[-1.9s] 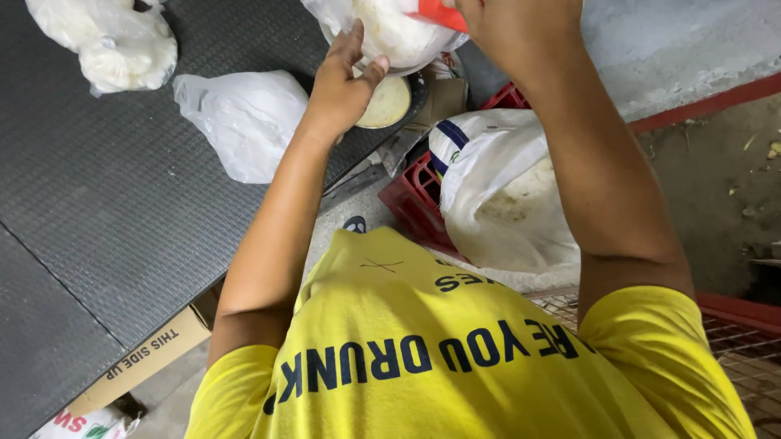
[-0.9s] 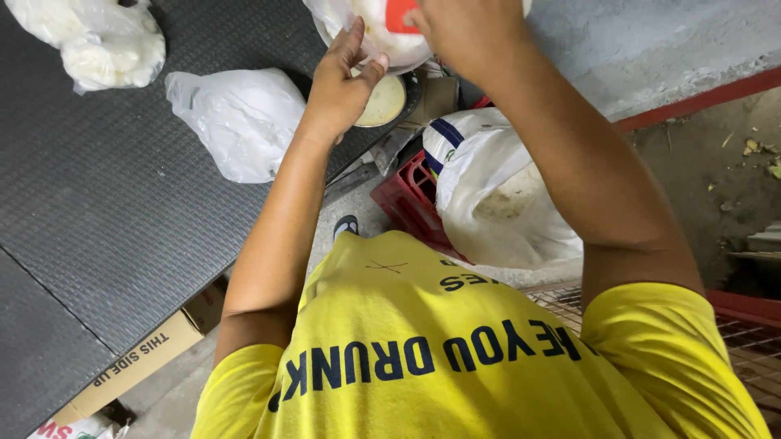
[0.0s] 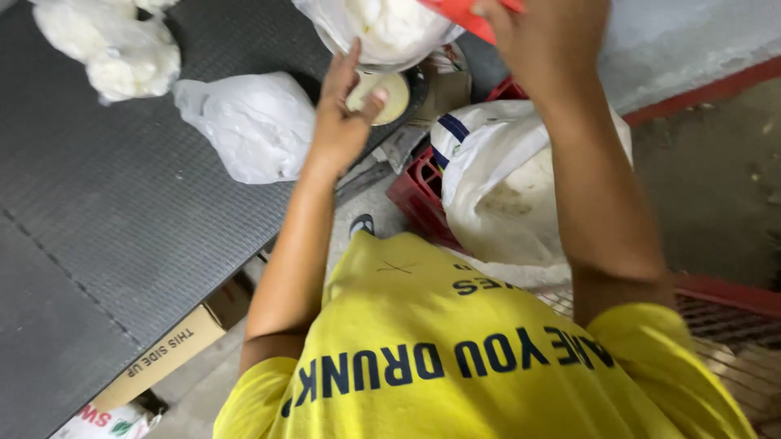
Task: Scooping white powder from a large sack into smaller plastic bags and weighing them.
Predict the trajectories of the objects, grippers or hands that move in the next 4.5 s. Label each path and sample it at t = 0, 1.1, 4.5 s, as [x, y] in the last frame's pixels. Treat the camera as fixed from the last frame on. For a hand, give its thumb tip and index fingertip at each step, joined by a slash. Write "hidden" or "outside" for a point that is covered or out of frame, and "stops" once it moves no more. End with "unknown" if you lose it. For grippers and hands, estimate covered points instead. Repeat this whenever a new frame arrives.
left hand: [386, 92]/[358, 38] [520, 200]/[519, 157] [388, 73]/[364, 15]

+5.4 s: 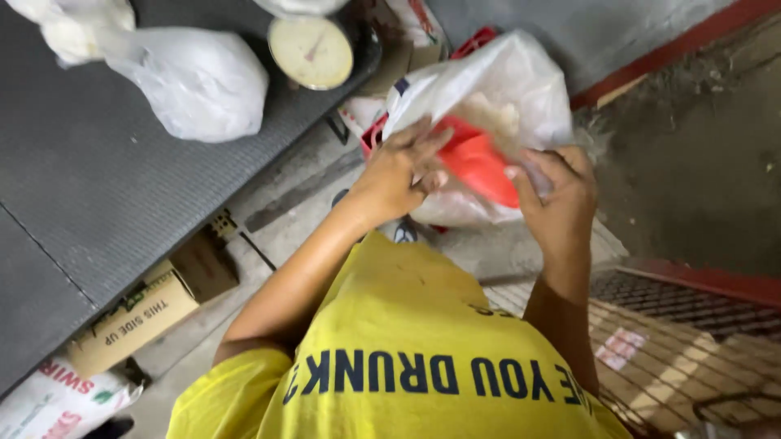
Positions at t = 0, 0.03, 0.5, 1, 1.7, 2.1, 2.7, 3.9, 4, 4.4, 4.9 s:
red plastic scoop: [478, 162] [455, 180] [455, 180] [455, 180] [455, 180] [455, 180] [455, 180] [455, 180] [455, 180] hidden hidden
clear plastic bag of white powder: [303, 5] [303, 5] [303, 5] outside outside outside outside outside outside outside outside
left hand: [440, 181]/[448, 132] [437, 183]/[444, 133] [321, 114]/[299, 52] outside outside outside [316, 39]/outside outside outside outside outside
right hand: [509, 172]/[522, 154] [506, 170]/[518, 152] [450, 79]/[452, 58] outside outside outside outside outside outside outside [343, 28]/outside

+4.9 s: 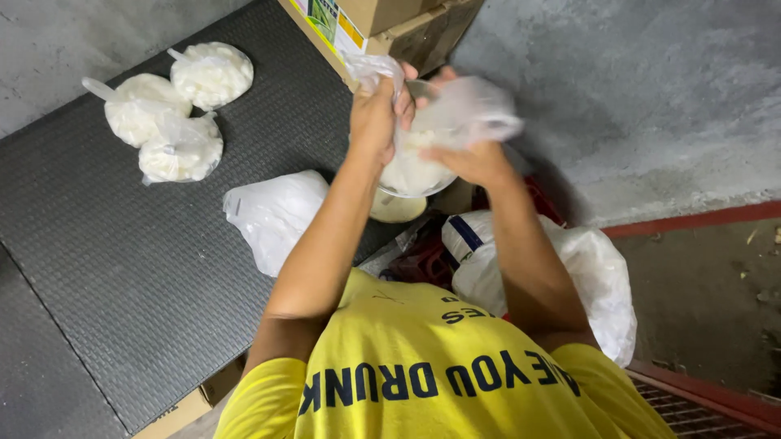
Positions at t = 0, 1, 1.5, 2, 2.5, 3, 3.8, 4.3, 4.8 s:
clear plastic bag of white powder: [427, 140] [391, 152] [391, 145] [399, 142] [405, 146] [404, 146] [399, 137] [403, 143] [407, 149]
left hand: [388, 72]/[410, 75] [407, 129]/[416, 110] [415, 119]/[411, 98] [425, 135]/[408, 89] [420, 136]/[417, 91] [411, 119]/[403, 81] [350, 78]/[347, 65] [381, 107]/[364, 68] [410, 190]/[398, 96]
right hand: [418, 165]/[447, 81] [426, 148]/[423, 132] [419, 145]/[407, 130] [439, 136]/[430, 115] [425, 143]/[436, 131] [432, 133]/[434, 121] [464, 163]/[463, 157] [485, 159]/[485, 154] [416, 189]/[416, 105]

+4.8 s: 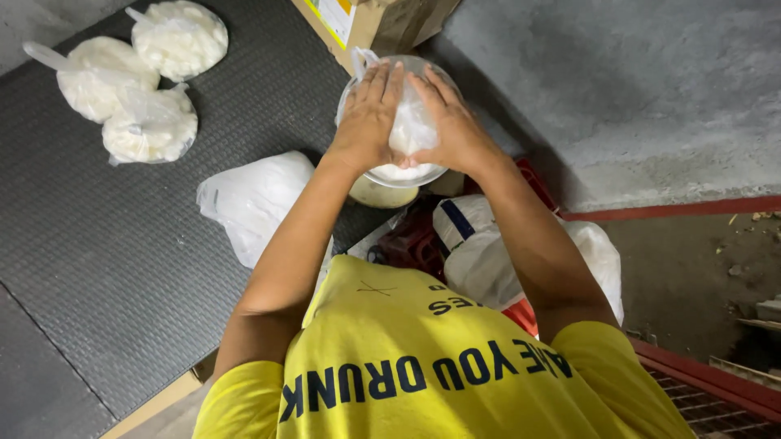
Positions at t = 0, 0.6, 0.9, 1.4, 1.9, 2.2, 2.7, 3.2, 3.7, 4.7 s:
left hand: [404, 168]/[396, 64] [399, 153]/[399, 79] [402, 141]/[397, 70] [389, 130]/[391, 104] [386, 128]/[380, 96] [377, 110]/[377, 107] [400, 155]/[398, 81] [395, 152]/[394, 81] [364, 97]/[364, 71] [396, 138]/[409, 68]
right hand: [411, 168]/[415, 75] [415, 158]/[427, 71] [412, 145]/[428, 75] [428, 119]/[430, 99] [448, 106]/[447, 90] [453, 107]/[456, 103] [404, 160]/[412, 84] [402, 156]/[403, 90] [423, 167]/[430, 153] [438, 143]/[445, 117]

